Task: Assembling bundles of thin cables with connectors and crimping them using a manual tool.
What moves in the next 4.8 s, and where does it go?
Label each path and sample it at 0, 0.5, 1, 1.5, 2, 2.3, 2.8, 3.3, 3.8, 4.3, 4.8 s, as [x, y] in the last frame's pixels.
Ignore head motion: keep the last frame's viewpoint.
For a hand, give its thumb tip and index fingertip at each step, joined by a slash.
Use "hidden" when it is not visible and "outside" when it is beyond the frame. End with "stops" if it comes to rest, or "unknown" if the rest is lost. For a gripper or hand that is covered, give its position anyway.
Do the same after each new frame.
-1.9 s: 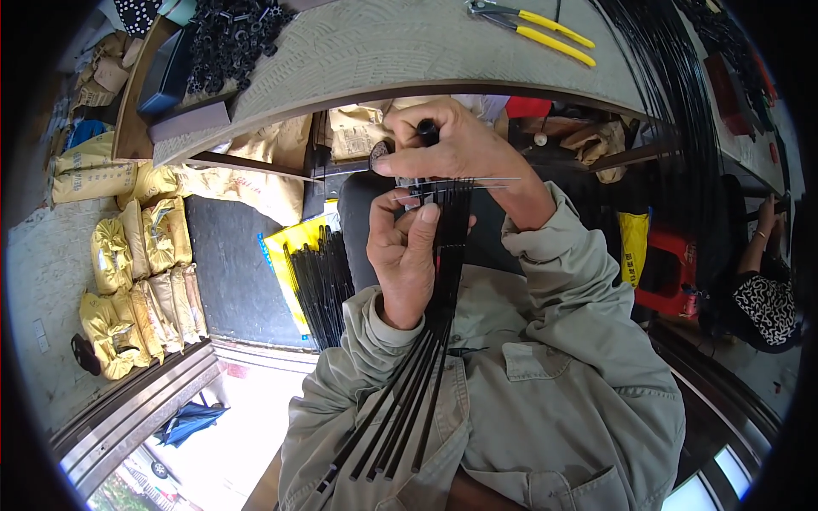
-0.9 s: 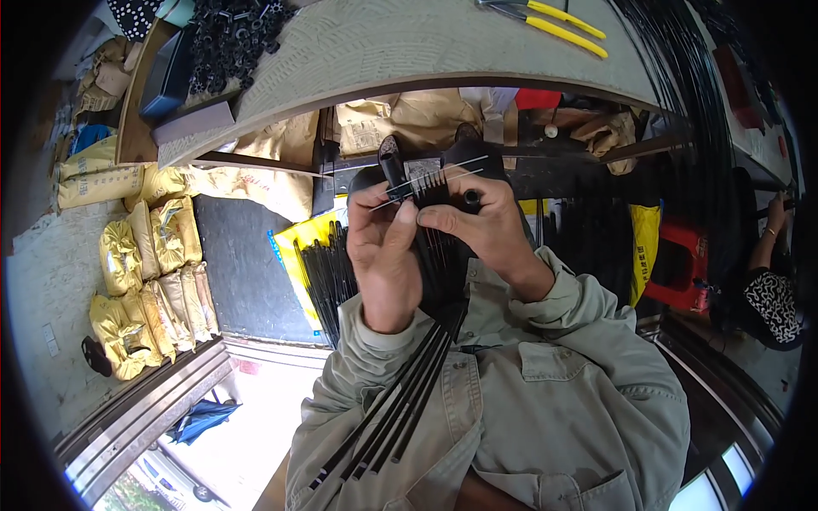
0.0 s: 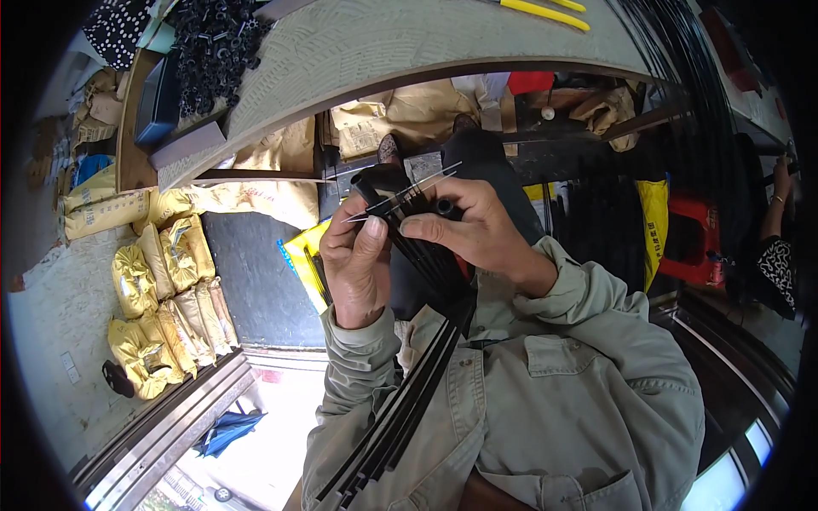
bundle of black umbrella ribs: [454, 304] [451, 311] [447, 300] [438, 312] [438, 316] [441, 316] [432, 313] [448, 305] [456, 313] [455, 309] [321, 236]
black plastic tube sleeve: [446, 208] [444, 220] [415, 175] [373, 116] [382, 140] [382, 145] [378, 153] [331, 179] [323, 194] [338, 187] [323, 192]
left hand: [376, 226]/[371, 192] [373, 235]/[374, 205] [383, 213]/[382, 182] [417, 202]/[413, 180] [409, 200]/[400, 175] [407, 201]/[398, 188] [385, 211]/[386, 190] [347, 234]/[360, 193] [348, 244]/[365, 192] [342, 246]/[372, 189] [356, 232]/[322, 190]
right hand: [407, 225]/[402, 209] [402, 233]/[400, 225] [474, 147]/[461, 144] [359, 147]/[336, 103] [374, 170]/[363, 119] [369, 173]/[374, 118] [393, 198]/[402, 116] [397, 220]/[393, 215] [389, 242]/[388, 225] [394, 240]/[382, 233] [384, 220]/[396, 211]

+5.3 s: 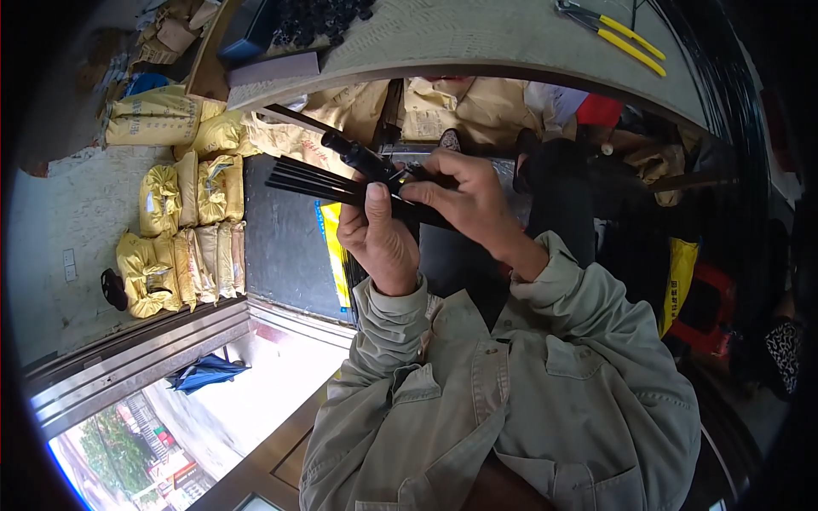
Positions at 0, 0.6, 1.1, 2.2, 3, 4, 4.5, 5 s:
bundle of black umbrella ribs: [358, 194] [362, 196] [360, 201] [360, 209] [364, 209] [362, 206] [360, 215] [379, 220]
black plastic tube sleeve: [358, 157] [354, 162] [351, 172] [351, 173] [366, 173] [363, 179] [362, 197] [380, 193]
left hand: [373, 188]/[364, 163] [380, 183]/[371, 163] [379, 197]/[368, 172] [380, 201]/[368, 178] [391, 201]/[392, 178] [374, 205]/[390, 174] [373, 225]/[410, 191] [415, 217]/[420, 185]
right hand: [409, 190]/[413, 173] [403, 201]/[414, 182] [407, 206]/[417, 193] [410, 206]/[417, 191] [414, 212]/[419, 195] [418, 212]/[423, 200] [412, 229]/[423, 195] [433, 222]/[433, 188]

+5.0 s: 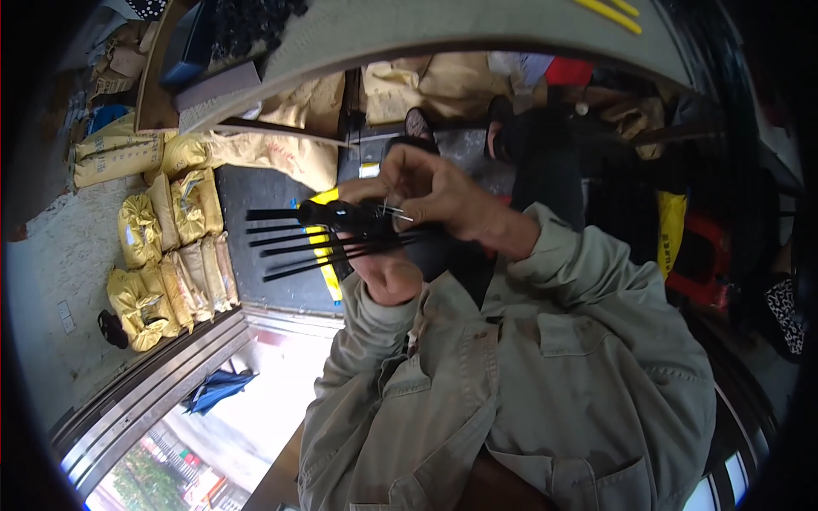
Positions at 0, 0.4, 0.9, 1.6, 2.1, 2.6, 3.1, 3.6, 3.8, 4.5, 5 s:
bundle of black umbrella ribs: [339, 239] [353, 193] [408, 204] [414, 235] [380, 226] [358, 224] [373, 206] [388, 207] [412, 209] [428, 256] [417, 250]
black plastic tube sleeve: [332, 215] [352, 162] [429, 185] [432, 229] [400, 218] [375, 216] [395, 194] [405, 186] [431, 185] [448, 239] [439, 232]
yellow-handled pincers: [601, 9] [601, 9] [559, 19] [456, 122] [384, 84] [416, 89] [478, 92] [488, 142] [502, 170] [542, 249] [534, 232]
left hand: [372, 236]/[375, 194] [410, 174]/[383, 144] [454, 198]/[440, 187] [461, 235]/[444, 212] [436, 203]/[414, 196] [428, 197]/[409, 189] [435, 196]/[415, 181] [432, 192]/[416, 172] [452, 204]/[436, 170] [482, 290]/[497, 220] [482, 277]/[480, 204]
right hand: [396, 230]/[392, 191] [546, 22]/[553, 12] [564, 70]/[562, 67] [521, 90]/[517, 89] [434, 197]/[438, 169] [438, 209]/[435, 189] [499, 89]/[482, 73] [520, 132]/[513, 110] [564, 170]/[536, 139] [604, 307]/[562, 253] [603, 282]/[550, 226]

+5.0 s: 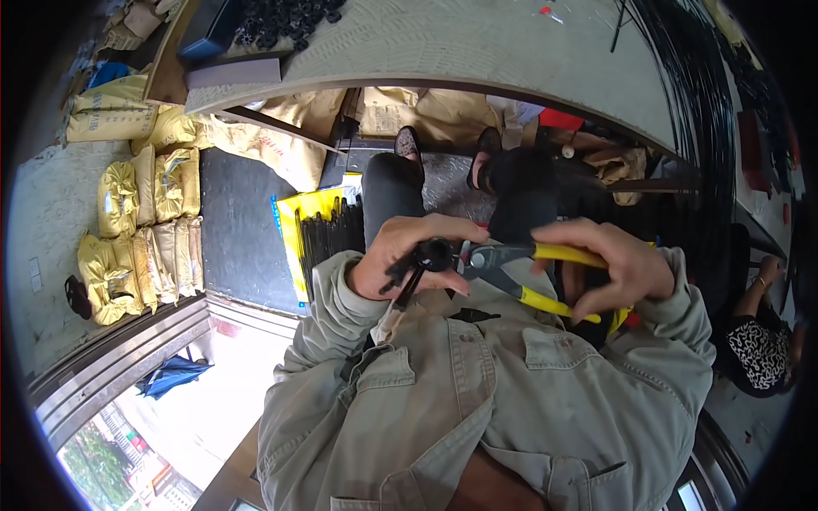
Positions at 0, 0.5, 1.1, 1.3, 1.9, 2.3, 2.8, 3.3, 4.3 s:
bundle of black umbrella ribs: [412, 268] [398, 238] [345, 247] [320, 238] [307, 226] [308, 235] [337, 266] [334, 239] [340, 156]
black plastic tube sleeve: [433, 254] [421, 221] [372, 233] [341, 226] [325, 208] [326, 222] [372, 253] [360, 217] [390, 143]
yellow-handled pincers: [527, 272] [495, 223] [477, 179] [469, 182] [460, 178] [454, 213] [486, 256] [472, 201] [434, 239]
left hand: [465, 299]/[474, 236] [466, 262]/[439, 187] [438, 233]/[393, 157] [406, 219]/[367, 151] [400, 200]/[349, 126] [404, 222]/[354, 146] [424, 290]/[429, 223] [421, 246]/[406, 195] [338, 169]/[416, 169]
right hand: [571, 315]/[531, 262] [513, 243]/[511, 214] [488, 199]/[484, 180] [483, 165]/[465, 140] [466, 169]/[451, 137] [490, 224]/[474, 202] [520, 285]/[489, 230] [516, 208]/[499, 179] [476, 267]/[459, 295]

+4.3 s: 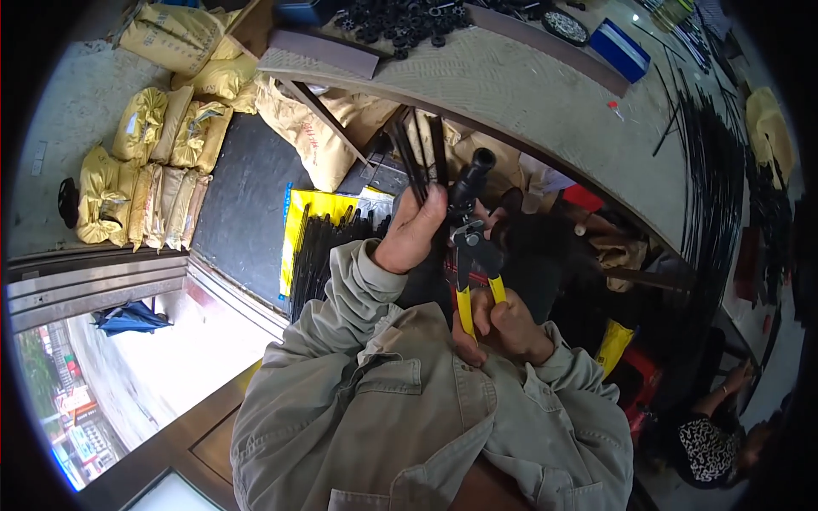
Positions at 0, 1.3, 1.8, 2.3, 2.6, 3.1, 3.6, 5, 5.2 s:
bundle of black umbrella ribs: [424, 172] [426, 213] [413, 192] [399, 181] [394, 188] [433, 185] [428, 235] [385, 228] [384, 230]
black plastic tube sleeve: [473, 179] [453, 205] [438, 184] [426, 171] [422, 178] [480, 167] [481, 209] [426, 212] [424, 212]
yellow-handled pincers: [476, 275] [583, 23] [558, 9] [557, 8] [561, 7] [548, 123] [581, 186] [522, 236] [527, 237]
left hand: [429, 184]/[479, 209] [430, 197]/[469, 201] [422, 184]/[458, 190] [412, 175]/[448, 180] [411, 182]/[445, 182] [459, 193]/[487, 179] [462, 238]/[484, 214] [420, 237]/[458, 213] [418, 243]/[458, 212]
right hand: [508, 308]/[481, 330] [583, 47]/[590, 46] [566, 34]/[571, 28] [563, 30]/[568, 22] [565, 29]/[573, 22] [508, 179]/[496, 185] [504, 251]/[497, 235] [555, 242]/[551, 220] [564, 241]/[564, 217]

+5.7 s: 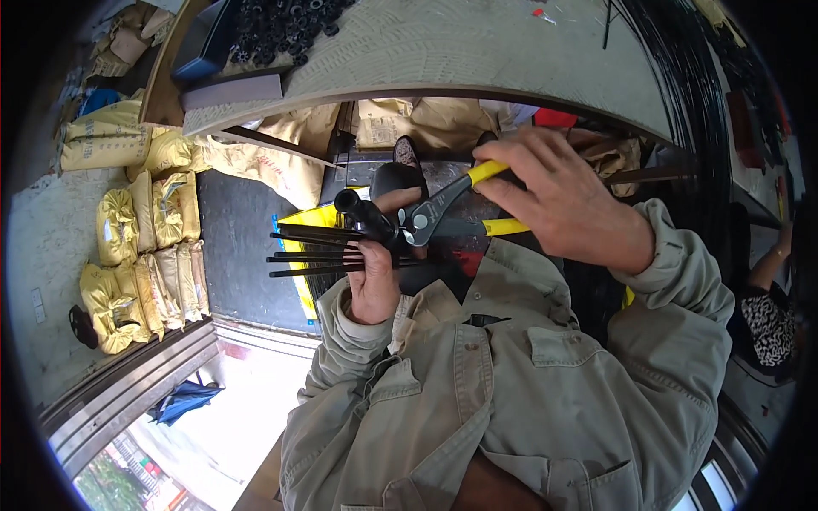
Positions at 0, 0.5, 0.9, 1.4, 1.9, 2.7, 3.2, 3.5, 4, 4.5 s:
bundle of black umbrella ribs: [332, 249] [336, 264] [331, 264] [393, 223] [555, 170] [418, 211] [405, 223] [378, 193] [458, 144] [490, 140]
black plastic tube sleeve: [364, 215] [370, 233] [364, 234] [411, 218] hidden hidden hidden hidden hidden hidden
yellow-handled pincers: [473, 204] [512, 227] [501, 217] [520, 43] [510, 39] stops
black plastic ring cap: hidden hidden hidden hidden hidden hidden [304, 61] [338, 67] [474, 111] [508, 116]
left hand: [362, 246]/[405, 196] [364, 267]/[411, 220] [365, 265]/[412, 223] [429, 230]/[423, 194] [342, 167]/[394, 160] [447, 227]/[445, 194] [408, 227]/[412, 208] [389, 196]/[384, 170] [485, 151]/[463, 131] [516, 147]/[496, 127]
right hand: [512, 201]/[490, 177] [550, 253]/[534, 246] [538, 237]/[521, 228] [518, 83]/[525, 58] [644, 157]/[608, 117] [460, 226]/[457, 199] [307, 59]/[303, 54] [337, 65]/[324, 59] [474, 105]/[469, 97] [521, 116]/[514, 96]

